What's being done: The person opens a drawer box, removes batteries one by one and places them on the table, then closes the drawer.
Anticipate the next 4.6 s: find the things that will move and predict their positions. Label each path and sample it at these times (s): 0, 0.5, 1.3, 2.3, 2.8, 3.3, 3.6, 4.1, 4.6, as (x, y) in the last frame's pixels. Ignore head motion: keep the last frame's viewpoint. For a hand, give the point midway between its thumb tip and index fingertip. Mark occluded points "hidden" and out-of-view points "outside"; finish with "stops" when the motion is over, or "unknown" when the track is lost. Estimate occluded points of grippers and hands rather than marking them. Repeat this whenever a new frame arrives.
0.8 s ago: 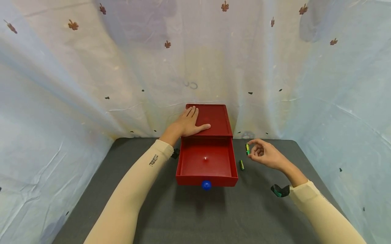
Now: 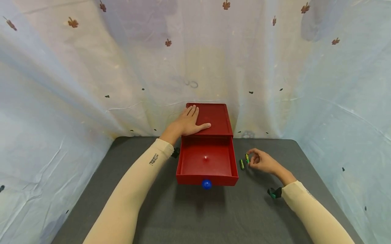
right hand: (246, 160) (245, 164) (243, 165) (243, 158) (242, 158) (240, 163) (235, 171) (227, 187) (217, 193)

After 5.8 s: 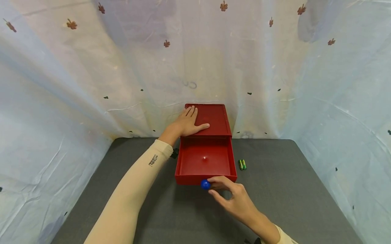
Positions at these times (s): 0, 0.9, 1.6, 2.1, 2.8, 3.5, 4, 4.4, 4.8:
red drawer with blue knob: (206, 162) (207, 156) (206, 152) (206, 149) (206, 147) (206, 144) stops
right hand: (206, 188) (206, 177) (206, 168) (206, 162) (205, 155) (206, 149) stops

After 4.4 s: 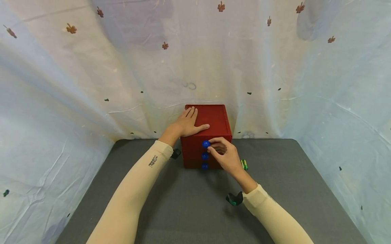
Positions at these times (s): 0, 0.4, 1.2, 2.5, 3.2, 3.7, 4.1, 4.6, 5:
right hand: (206, 146) (206, 146) (206, 156) (204, 158) (203, 158) (203, 157) (203, 157) (203, 158) (203, 160)

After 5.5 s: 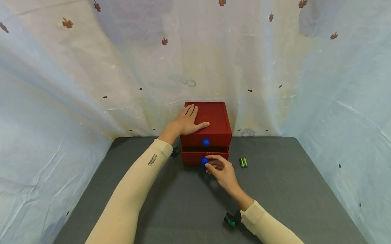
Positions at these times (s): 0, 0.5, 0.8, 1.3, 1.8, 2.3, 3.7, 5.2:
red drawer with blue knob: (205, 155) (205, 157) (205, 157) (205, 160) (205, 162) (205, 164) (205, 170) (205, 171)
right hand: (203, 162) (203, 166) (203, 169) (204, 174) (203, 178) (203, 183) (204, 196) (211, 185)

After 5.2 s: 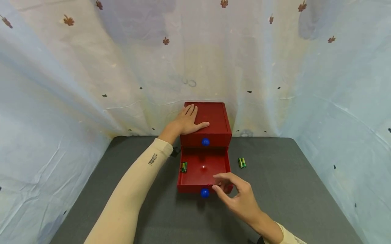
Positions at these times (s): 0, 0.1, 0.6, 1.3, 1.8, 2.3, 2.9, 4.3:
green and black battery: (186, 167) (186, 167) (186, 167) (186, 167) (186, 167) (186, 167) (190, 166) (193, 164)
right hand: (211, 184) (209, 181) (196, 169) (189, 164) (186, 166) stops

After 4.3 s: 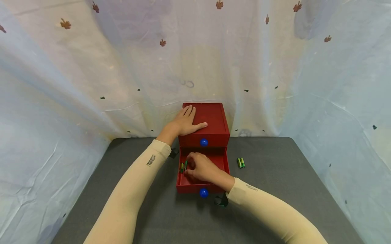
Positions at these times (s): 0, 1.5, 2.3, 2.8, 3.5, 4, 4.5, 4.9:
green and black battery: (186, 165) (200, 161) (219, 160) (231, 163) (242, 170) (245, 174) stops
right hand: (183, 168) (197, 165) (217, 164) (229, 167) (241, 172) (243, 176) (244, 178) (244, 179)

